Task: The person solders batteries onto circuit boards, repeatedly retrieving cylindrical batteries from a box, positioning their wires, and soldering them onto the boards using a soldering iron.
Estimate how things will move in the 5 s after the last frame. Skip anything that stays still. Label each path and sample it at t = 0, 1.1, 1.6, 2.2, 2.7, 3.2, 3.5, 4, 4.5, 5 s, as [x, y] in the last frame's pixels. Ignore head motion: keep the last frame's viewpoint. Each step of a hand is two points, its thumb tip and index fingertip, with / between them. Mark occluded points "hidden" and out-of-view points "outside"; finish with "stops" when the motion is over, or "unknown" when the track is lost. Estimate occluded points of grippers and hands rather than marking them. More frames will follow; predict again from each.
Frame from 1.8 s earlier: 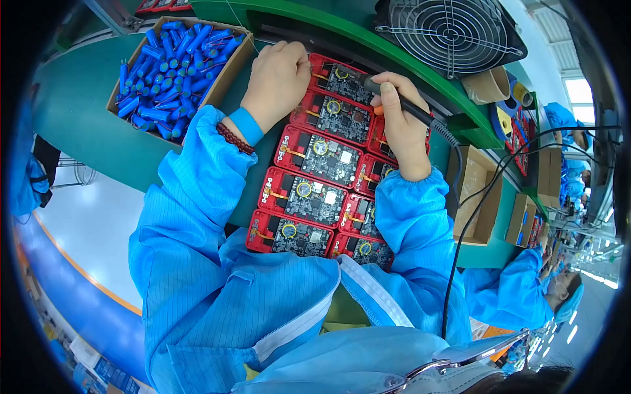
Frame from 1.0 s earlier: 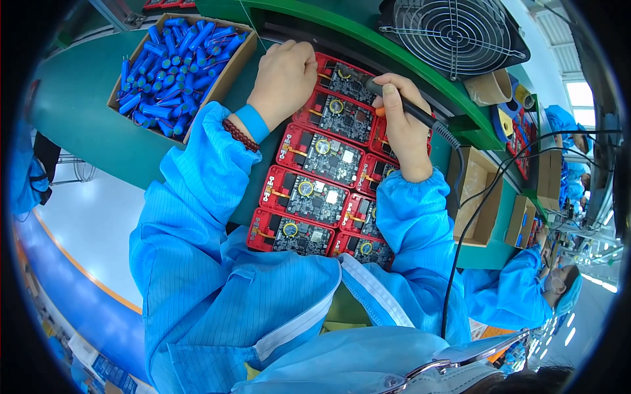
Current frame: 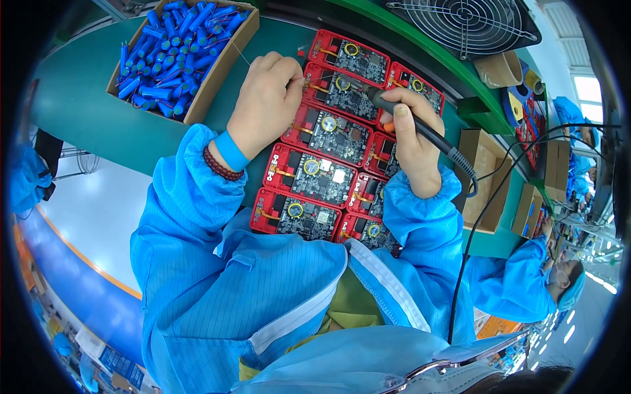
black soldering iron: [402, 114] [403, 112] [413, 120] [392, 158] [389, 155] [392, 158] [413, 195] [376, 202] [371, 198] [370, 200]
thin solder wire: [246, 60] [252, 57] [253, 59] [240, 93] [245, 90] [249, 90] [232, 106] [232, 130] [236, 128] [241, 128]
left hand: [296, 80]/[295, 80] [301, 77]/[301, 77] [302, 80]/[301, 76] [291, 119]/[289, 118] [293, 115]/[293, 113] [300, 117]/[298, 115] [287, 134]/[285, 130] [284, 157]/[282, 157] [286, 158]/[285, 155] [291, 161]/[289, 158]
right hand: [396, 104]/[386, 94] [392, 103]/[388, 95] [410, 113]/[402, 100] [381, 157]/[380, 142] [380, 154]/[376, 140] [380, 158]/[377, 144] [419, 205]/[406, 178] [366, 209]/[365, 190] [362, 204]/[361, 186] [361, 207]/[360, 188]

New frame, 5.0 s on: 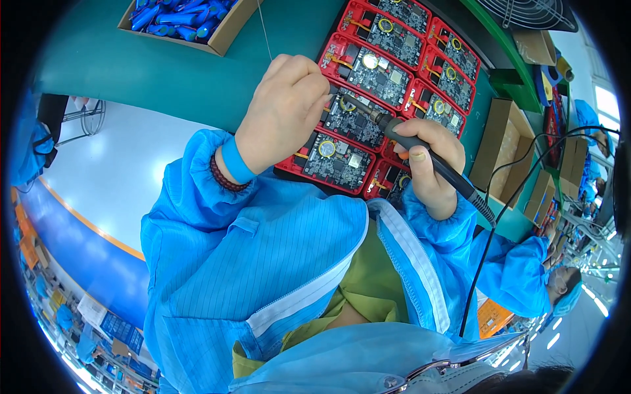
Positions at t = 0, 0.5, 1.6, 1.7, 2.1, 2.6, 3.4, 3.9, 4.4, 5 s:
black soldering iron: [412, 144] [422, 192] [392, 190] [392, 191] [393, 190] [472, 199] [482, 189] [487, 184] [447, 179] [456, 188]
thin solder wire: [270, 57] [242, 84] [256, 96] [256, 96] [260, 91] [249, 13] outside stops
blue cylindrical battery with wires: hidden hidden hidden hidden hidden hidden outside [282, 43] [412, 184] [403, 198]
left hand: [323, 98]/[323, 92] [301, 125]/[303, 119] [302, 142]/[304, 137] [302, 142]/[304, 137] [302, 139]/[305, 133] [314, 37]/[314, 24] outside [244, 24]/[253, 21] [408, 162]/[408, 159] [413, 171]/[409, 169]
right hand: [403, 150]/[401, 131] [428, 211]/[417, 175] [379, 202]/[381, 175] [378, 203]/[380, 175] [382, 203]/[382, 175] [486, 231]/[474, 181] [499, 221]/[485, 177] [481, 206]/[476, 172] [418, 180]/[440, 166] [432, 187]/[450, 175]

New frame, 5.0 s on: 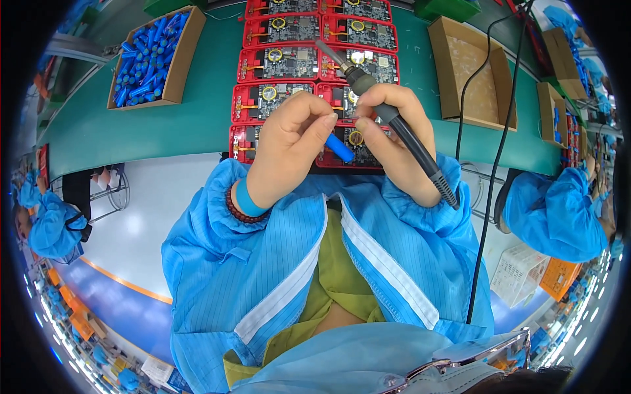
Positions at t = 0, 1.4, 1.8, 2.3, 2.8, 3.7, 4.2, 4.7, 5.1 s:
black soldering iron: [385, 112] [450, 121] [512, 87] [321, 154] [316, 143] [317, 142] [316, 146] [321, 139] [318, 141]
blue cylindrical battery with wires: [339, 148] [312, 136] [233, 161] hidden hidden hidden hidden hidden hidden
left hand: [332, 117]/[332, 119] [317, 92]/[319, 93] [229, 121]/[231, 122] [245, 135]/[242, 136] [251, 131]/[248, 128] stops
right hand: [361, 125]/[363, 101] [438, 119]/[439, 105] [507, 74]/[501, 68] [311, 174]/[312, 154] [303, 154]/[308, 143] [311, 151]/[312, 141] [310, 158]/[309, 142] [315, 144]/[314, 136] [311, 149]/[313, 139]

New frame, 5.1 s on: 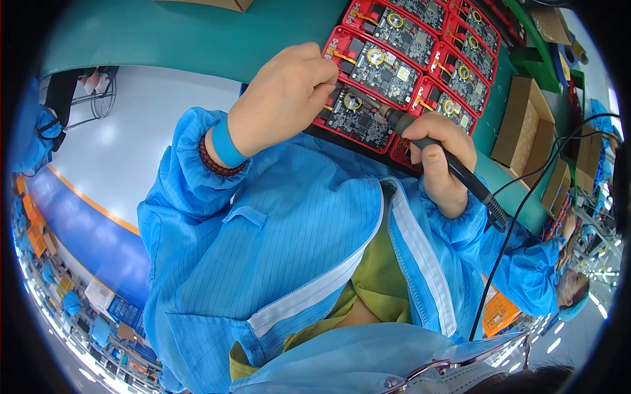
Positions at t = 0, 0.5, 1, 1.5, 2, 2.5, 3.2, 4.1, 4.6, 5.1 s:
black soldering iron: [426, 143] [513, 137] [533, 156] [528, 158] [483, 127] [478, 143] [481, 149] [547, 154] [484, 127] [450, 92]
blue cylindrical battery with wires: hidden hidden hidden outside [434, 117] [425, 145] hidden [309, 69] hidden hidden
left hand: [329, 85]/[327, 80] [325, 79]/[324, 77] outside outside [423, 102]/[433, 98] [429, 121]/[430, 121] [443, 129]/[447, 126] [329, 17]/[332, 16] [343, 30]/[338, 27] [347, 38]/[343, 36]
right hand: [424, 151]/[411, 133] [537, 192]/[511, 126] [553, 200]/[532, 148] [545, 192]/[524, 146] [439, 137]/[478, 111] [445, 141]/[474, 123] [461, 140]/[485, 135] [543, 148]/[553, 143] [485, 126]/[470, 110] [446, 87]/[431, 81]

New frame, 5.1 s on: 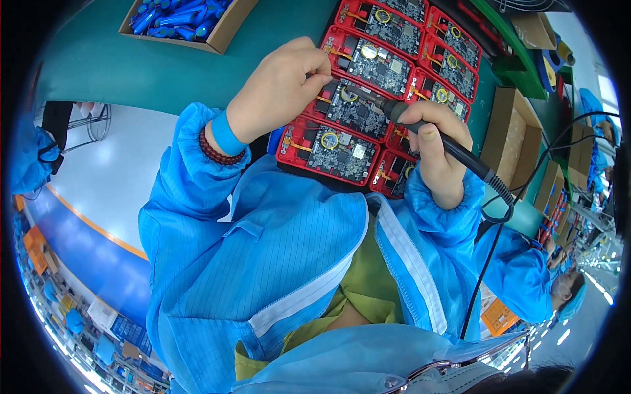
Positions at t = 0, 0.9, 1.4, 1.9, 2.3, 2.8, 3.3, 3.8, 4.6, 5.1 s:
black soldering iron: [423, 128] [421, 126] [416, 123] [465, 145] [516, 154] [518, 161] [513, 160] [507, 162] [451, 153] [450, 162]
blue cylindrical battery with wires: hidden hidden hidden hidden hidden hidden hidden [299, 41] [391, 184] [394, 191]
left hand: [324, 75]/[320, 74] [323, 77]/[321, 74] [324, 77]/[321, 73] [324, 76]/[321, 72] [294, 52]/[296, 47] [174, 12]/[181, 3] [180, 11]/outside [277, 31]/[286, 21] [409, 149]/[409, 150] [411, 152]/[414, 150]
right hand: [418, 125]/[405, 117] [421, 125]/[408, 114] [414, 123]/[401, 113] [481, 164]/[456, 128] [533, 207]/[520, 152] [534, 204]/[519, 157] [529, 200]/[513, 152] [506, 185]/[499, 153] [422, 153]/[441, 136] [428, 158]/[450, 150]

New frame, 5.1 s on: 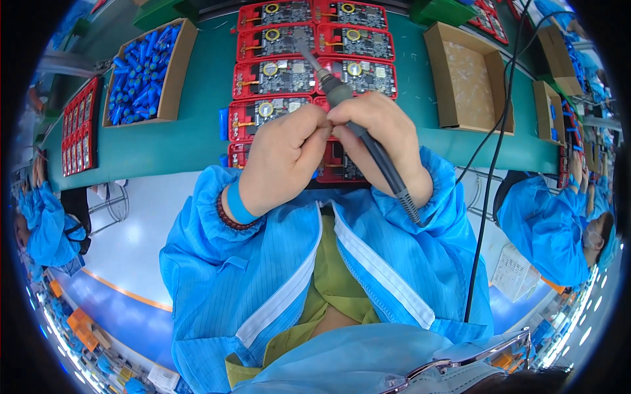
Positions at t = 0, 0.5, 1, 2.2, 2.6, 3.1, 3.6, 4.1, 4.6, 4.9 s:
black soldering iron: [356, 122] [373, 128] [493, 82] [316, 59] [326, 54] [317, 59] [317, 60] [368, 51] [441, 79] [427, 82]
blue cylindrical battery with wires: [317, 172] [258, 153] [208, 137] hidden hidden hidden hidden hidden [235, 89] [235, 89]
left hand: [324, 132]/[326, 129] [341, 138]/[345, 134] [203, 92]/[205, 92] [255, 68]/[252, 68] [254, 67]/[250, 68] [253, 67]/[250, 68] [255, 67]/[251, 66] [253, 67]/[250, 67] [131, 82]/[133, 77] [140, 81]/[143, 70]
right hand: [339, 130]/[338, 110] [368, 148]/[358, 125] [485, 78]/[490, 67] [305, 59]/[302, 55] [315, 52]/[311, 47] [307, 56]/[305, 53] [308, 57]/[305, 53] [394, 60]/[369, 39] [481, 101]/[446, 69] [463, 99]/[431, 70]

